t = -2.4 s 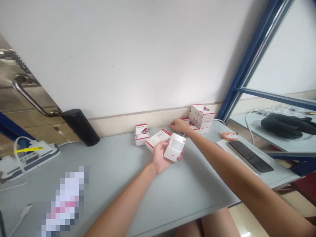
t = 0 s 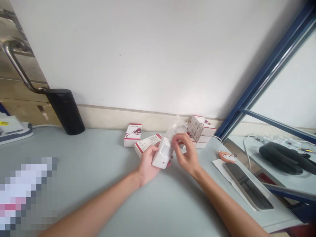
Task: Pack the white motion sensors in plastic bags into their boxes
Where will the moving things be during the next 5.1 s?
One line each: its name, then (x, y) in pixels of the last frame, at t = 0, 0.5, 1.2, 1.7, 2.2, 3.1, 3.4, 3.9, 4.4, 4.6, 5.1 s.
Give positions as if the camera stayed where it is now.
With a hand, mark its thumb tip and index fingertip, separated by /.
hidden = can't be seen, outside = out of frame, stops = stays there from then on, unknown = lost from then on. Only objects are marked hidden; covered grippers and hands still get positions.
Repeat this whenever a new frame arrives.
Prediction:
white motion sensor: (163, 153) (163, 152) (165, 152) (164, 149) (166, 145) (166, 148) (171, 148) (172, 149) (171, 148) (170, 148) (163, 139)
clear plastic bag: (175, 129) (175, 130) (171, 130) (170, 129) (170, 135) (171, 138) (172, 140) (172, 146) (171, 146) (170, 147) (161, 138)
left hand: (162, 148)/(169, 143) (162, 148)/(162, 137) (164, 147)/(164, 142) (161, 145)/(162, 139) (167, 148)/(168, 138) (168, 153)/(165, 140) (173, 158)/(169, 146) (174, 162)/(170, 148) (175, 157)/(167, 141) (173, 154)/(168, 144) (158, 132)/(160, 132)
right hand: (175, 142)/(173, 143) (173, 143)/(172, 139) (173, 141)/(169, 140) (173, 138)/(173, 135) (171, 143)/(168, 139) (174, 153)/(169, 146) (175, 153)/(170, 148) (175, 155)/(171, 148) (175, 162)/(167, 147) (175, 157)/(166, 148) (175, 142)/(172, 139)

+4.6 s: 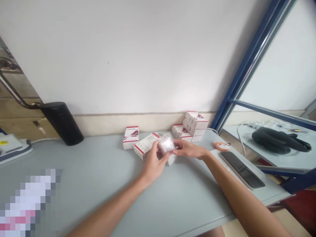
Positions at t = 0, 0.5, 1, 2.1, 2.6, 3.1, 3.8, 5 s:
white motion sensor: (167, 145) (159, 137) hidden (152, 136) (157, 136) (164, 136) (166, 140) (160, 135)
clear plastic bag: (167, 144) (157, 137) (153, 136) (152, 136) (157, 137) (162, 136) (164, 140) (159, 135)
left hand: (171, 151)/(165, 142) (153, 132)/(156, 132) unknown
right hand: (172, 153)/(164, 146) (170, 139)/(167, 137) (171, 136)/(169, 131) (164, 139)/(164, 136) (171, 133)/(172, 137) (179, 128)/(178, 126) (175, 129)/(171, 137) (173, 132)/(173, 136)

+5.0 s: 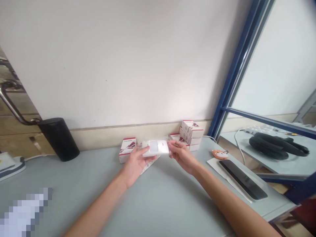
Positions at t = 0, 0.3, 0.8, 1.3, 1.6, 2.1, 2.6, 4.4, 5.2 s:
white motion sensor: (156, 147) (157, 147) (155, 149) (161, 145) (157, 142) (152, 158) (168, 138) (167, 139) (165, 134)
clear plastic bag: (155, 147) (156, 147) (154, 149) (159, 146) (155, 143) (152, 157) (168, 138) (167, 136) (166, 131)
white and red sensor box: (149, 163) (149, 163) (149, 163) (149, 163) (149, 163) (149, 163) (152, 155) (156, 154) (156, 152)
left hand: (151, 146)/(152, 142) (157, 155)/(148, 136) (150, 145)/(146, 145) (149, 145)/(154, 143) (148, 140)/(143, 157) (149, 141)/(152, 150) (150, 159)/(151, 147) (159, 161)/(155, 145) (157, 160)/(156, 148)
right hand: (169, 144)/(169, 147) (170, 144)/(171, 147) (169, 142)/(171, 148) (169, 142)/(170, 145) (169, 143)/(168, 144) (154, 175)/(152, 146) (166, 152)/(168, 133) (173, 144)/(170, 131) (171, 142)/(171, 143)

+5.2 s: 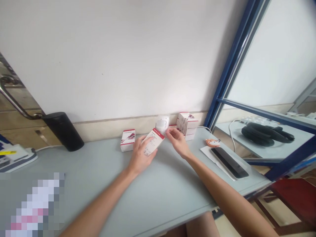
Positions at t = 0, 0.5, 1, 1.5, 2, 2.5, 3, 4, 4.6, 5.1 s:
white and red sensor box: (153, 142) (152, 142) (150, 140) (156, 143) (155, 147) (154, 146) (138, 152) (133, 143) stops
white and red sensor box: (173, 128) (173, 128) (173, 128) (173, 128) (173, 128) (173, 128) (173, 128) (171, 133) (163, 135) (150, 135)
left hand: (155, 149)/(153, 138) (154, 149)/(153, 139) (153, 147)/(150, 135) (157, 148)/(154, 133) (157, 148)/(151, 135) (153, 144)/(149, 134) (132, 140)/(134, 136) (135, 146)/(141, 138) (133, 147)/(138, 141) (154, 143)/(145, 132)
right hand: (166, 132)/(167, 134) (164, 136)/(171, 121) (162, 138)/(160, 132) (164, 137)/(163, 128) (163, 136)/(161, 133) (159, 145)/(158, 132) (155, 155)/(149, 145) (167, 133)/(165, 126) (169, 137)/(164, 130) (161, 131)/(157, 126)

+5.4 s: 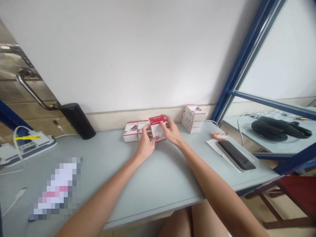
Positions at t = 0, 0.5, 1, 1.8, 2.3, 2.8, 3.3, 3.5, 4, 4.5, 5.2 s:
white and red sensor box: (159, 128) (165, 131) (161, 135) (159, 136) (160, 137) (156, 134) (152, 132) (150, 130) (154, 132) stops
small packet of screws: hidden hidden hidden hidden (162, 126) (168, 115) (164, 134) (165, 136) stops
left hand: (157, 136)/(151, 126) (159, 141)/(157, 128) (162, 142)/(162, 130) (162, 138)/(153, 125) (163, 139)/(153, 127) (158, 137)/(153, 129) (158, 137)/(156, 132) (156, 136)/(156, 131) (153, 138)/(164, 134) (154, 136)/(159, 129) (153, 136)/(163, 130)
right hand: (161, 122)/(160, 117) (171, 114)/(167, 122) unknown

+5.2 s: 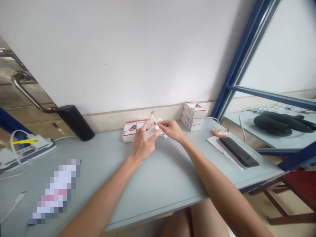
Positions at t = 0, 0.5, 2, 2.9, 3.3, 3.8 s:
white and red sensor box: (151, 131) (151, 129) (138, 123) stops
white motion sensor: hidden hidden (162, 119) (154, 134) stops
clear plastic bag: (155, 120) (160, 119) (164, 118) (175, 118) (169, 126) hidden
left hand: (152, 135)/(162, 129) (155, 132)/(159, 120) (141, 127)/(142, 121) (154, 132)/(159, 129) (153, 134)/(161, 130) (152, 131)/(160, 128)
right hand: (157, 125)/(156, 128) (163, 120)/(162, 122) (175, 113)/(174, 117) (184, 112)/(183, 111) (175, 116)/(173, 117) (161, 121)/(164, 127)

